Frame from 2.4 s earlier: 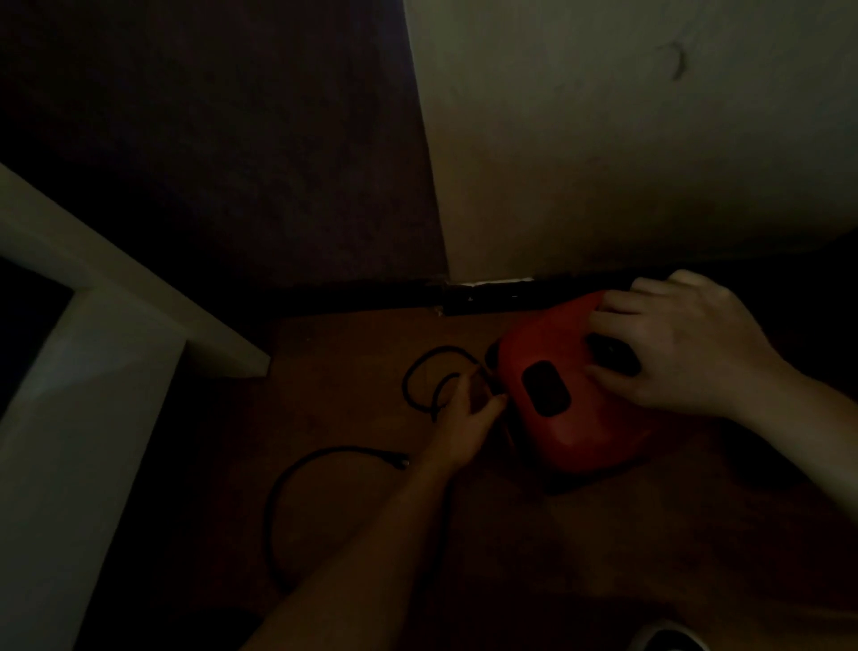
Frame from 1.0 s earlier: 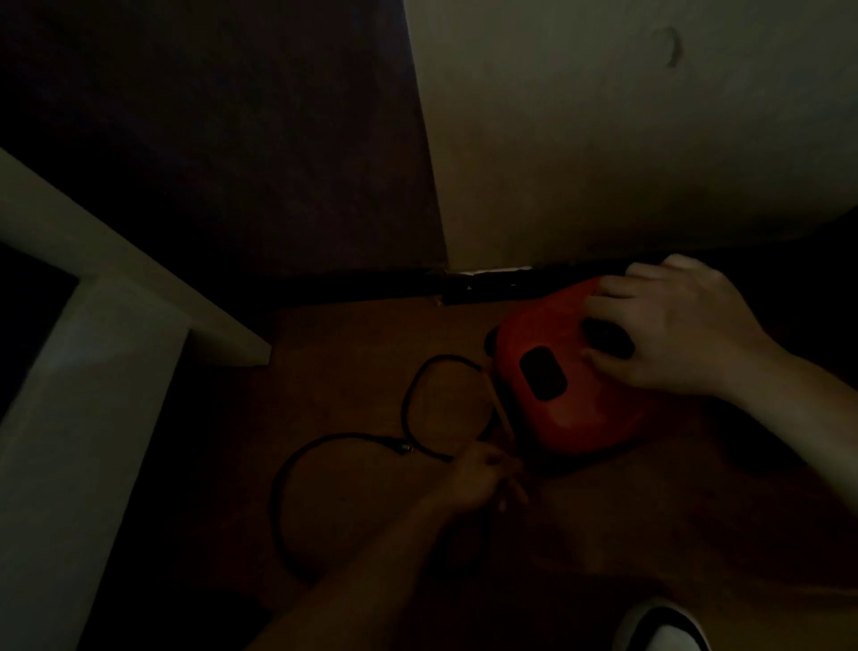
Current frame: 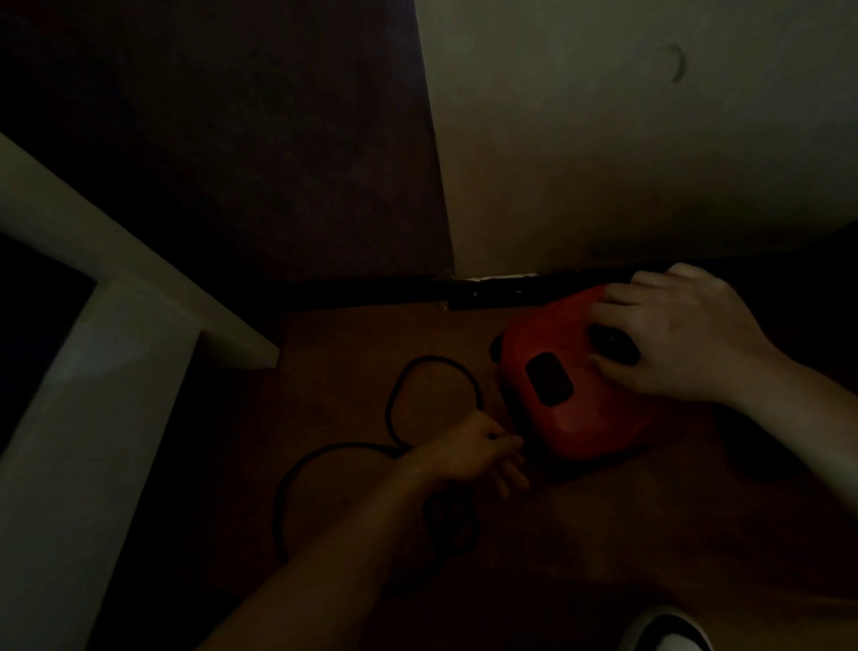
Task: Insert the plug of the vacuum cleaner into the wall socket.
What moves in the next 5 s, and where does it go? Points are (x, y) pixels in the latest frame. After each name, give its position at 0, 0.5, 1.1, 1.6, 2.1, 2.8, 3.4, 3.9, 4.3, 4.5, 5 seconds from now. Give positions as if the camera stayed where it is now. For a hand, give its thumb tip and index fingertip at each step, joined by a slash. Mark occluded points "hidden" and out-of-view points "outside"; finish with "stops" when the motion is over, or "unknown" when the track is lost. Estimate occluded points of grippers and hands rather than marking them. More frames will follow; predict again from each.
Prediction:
black power plug with cord: (390, 451) (385, 456) (386, 465) (344, 460) (353, 460) (353, 460) (300, 415) (161, 82) outside outside outside
left hand: (515, 442)/(515, 468) (483, 408)/(492, 389) (525, 458)/(518, 485) (446, 391)/(452, 385) (461, 510)/(472, 457) (316, 468)/(322, 439) (307, 427)/(304, 406) (167, 87)/(156, 94) outside unknown
right hand: (598, 363)/(613, 334) (594, 359)/(610, 333) (593, 356)/(609, 333) (594, 361)/(608, 332) (527, 358)/(536, 314) (469, 410)/(466, 378) (492, 399)/(494, 370) (428, 187)/(435, 166) outside unknown

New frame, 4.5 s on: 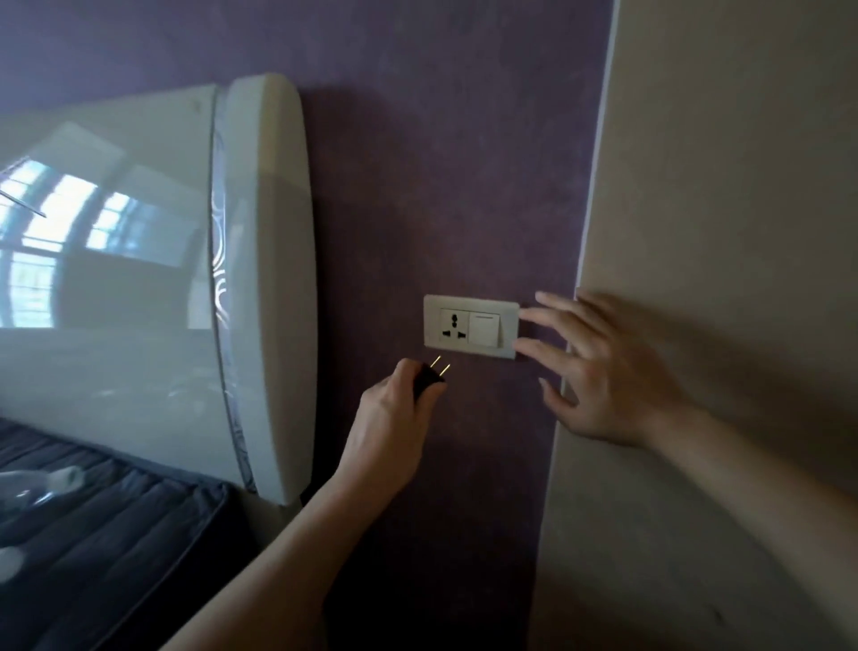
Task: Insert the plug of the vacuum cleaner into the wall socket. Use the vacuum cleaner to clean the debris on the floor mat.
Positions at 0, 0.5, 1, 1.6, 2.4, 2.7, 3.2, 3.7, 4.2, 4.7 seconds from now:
black power plug with cord: (429, 377) (437, 349) (447, 342) (454, 334) stops
left hand: (440, 384)/(428, 393) (446, 346)/(433, 351) (454, 338)/(434, 358) (462, 331)/(445, 362) (460, 344)/(440, 370) (496, 359)/(473, 325) (664, 413)/(640, 357) outside unknown
right hand: (546, 379)/(523, 340) (534, 357)/(501, 312) (531, 354)/(502, 302) (527, 353)/(508, 299) (531, 357)/(504, 309) (564, 366)/(532, 310) (724, 430)/(684, 367) outside unknown

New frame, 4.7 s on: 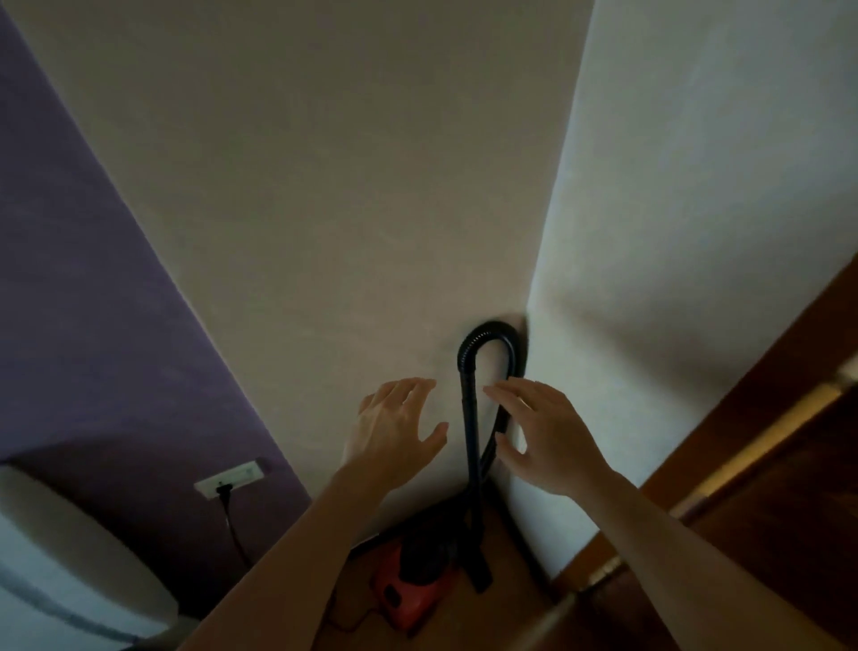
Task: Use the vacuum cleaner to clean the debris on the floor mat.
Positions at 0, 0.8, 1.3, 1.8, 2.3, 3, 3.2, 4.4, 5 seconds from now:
black vacuum wand with hose and floor nozzle: (473, 463) (473, 463) (476, 479) (496, 513) (520, 624) outside outside outside outside
left hand: (445, 422)/(432, 382) (470, 380)/(456, 364) (476, 382)/(471, 374) (496, 402)/(489, 393) (527, 479)/(513, 468) outside outside outside outside
right hand: (496, 437)/(488, 393) (475, 404)/(474, 383) (458, 403)/(466, 404) (470, 423)/(474, 415) (505, 521)/(505, 517) outside outside outside outside

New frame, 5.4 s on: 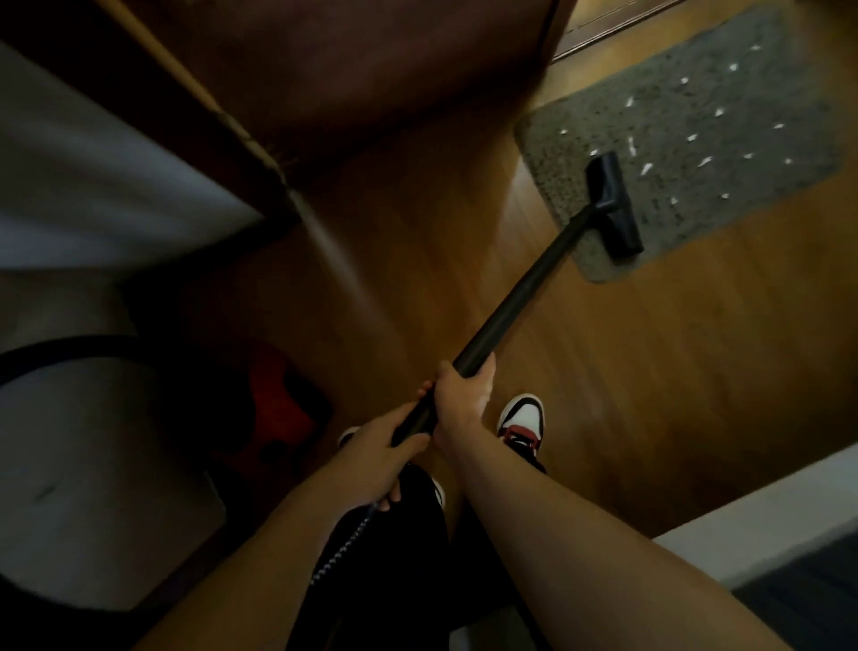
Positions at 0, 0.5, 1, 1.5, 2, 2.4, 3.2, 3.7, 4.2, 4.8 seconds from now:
black vacuum wand with hose and floor nozzle: (507, 311) (472, 351) (447, 371) (453, 377) (454, 382) (454, 373) (517, 313) (579, 275) (599, 258) (513, 271)
left hand: (427, 435)/(431, 398) (322, 469)/(337, 476) (275, 485)/(255, 456) (305, 483)/(268, 454) (303, 477)/(262, 449) (317, 465)/(264, 448) (442, 410)/(449, 425) (517, 391)/(516, 386) (551, 367)/(533, 374) (461, 387)/(449, 367)
right hand: (444, 371)/(486, 347) (430, 394)/(463, 369) (415, 407)/(446, 384) (423, 414)/(449, 390) (428, 414)/(444, 395) (426, 413)/(438, 397) (456, 383)/(488, 360) (510, 336)/(551, 313) (541, 312)/(583, 285) (451, 335)/(496, 306)

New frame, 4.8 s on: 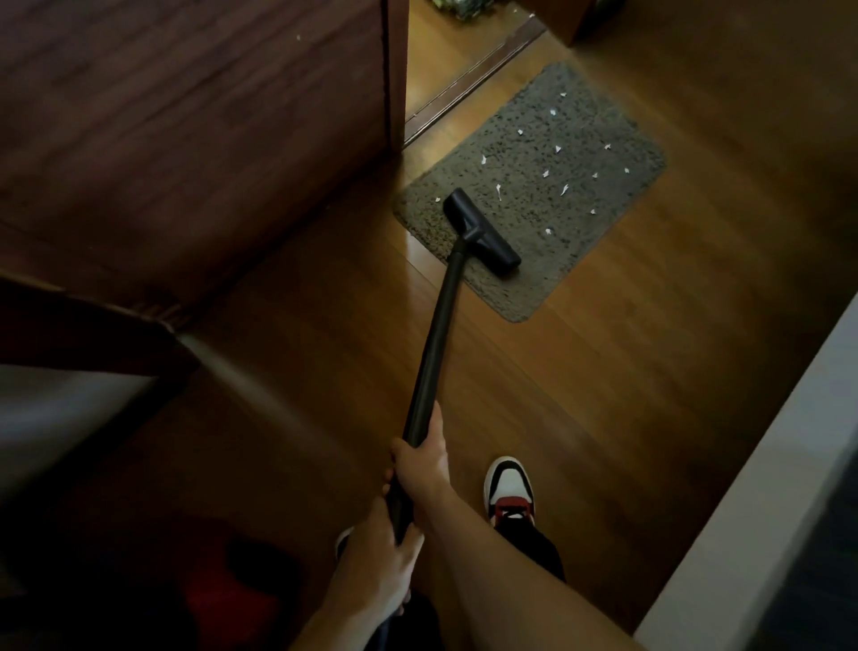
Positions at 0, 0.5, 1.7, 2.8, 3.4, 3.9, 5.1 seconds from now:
black vacuum wand with hose and floor nozzle: (433, 356) (447, 361) (540, 353) (535, 330) (550, 318) (466, 371) (477, 326)
left hand: (422, 509)/(403, 486) (440, 512)/(420, 509) (532, 488)/(500, 477) (534, 448)/(509, 455) (546, 432)/(521, 439) (455, 522)/(430, 523) (484, 452)/(466, 464)
right hand: (393, 446)/(430, 394) (413, 448)/(446, 397) (499, 426)/(531, 385) (497, 395)/(522, 357) (513, 381)/(540, 346) (422, 459)/(463, 407) (444, 402)/(474, 354)

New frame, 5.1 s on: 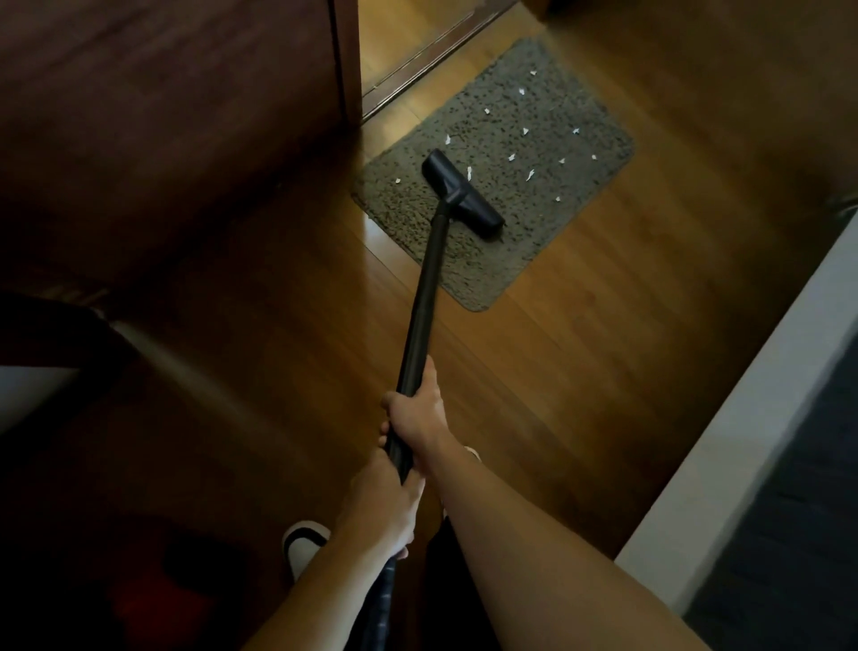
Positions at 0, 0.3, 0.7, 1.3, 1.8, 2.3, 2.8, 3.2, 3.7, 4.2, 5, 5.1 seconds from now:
black vacuum wand with hose and floor nozzle: (420, 322) (387, 359) (353, 380) (367, 294) (388, 282) (347, 354) (389, 366) (444, 305) (448, 296) (374, 343) (438, 268) (448, 256)
left hand: (418, 456)/(401, 468) (367, 514)/(349, 506) (332, 555)/(314, 549) (369, 432)/(357, 435) (395, 410)/(380, 403) (332, 514)/(319, 501) (370, 524)/(349, 511) (437, 440)/(413, 443) (443, 425)/(421, 428) (340, 503)/(323, 478) (426, 397)/(401, 388) (438, 381)/(410, 374)
right hand: (385, 400)/(419, 350) (344, 449)/(386, 393) (305, 478)/(357, 417) (340, 379)/(375, 329) (360, 358)/(394, 310) (305, 445)/(352, 387) (351, 457)/(383, 404) (408, 381)/(432, 344) (412, 371)/(443, 329) (321, 439)/(372, 385) (400, 349)/(434, 307) (408, 337)/(445, 296)

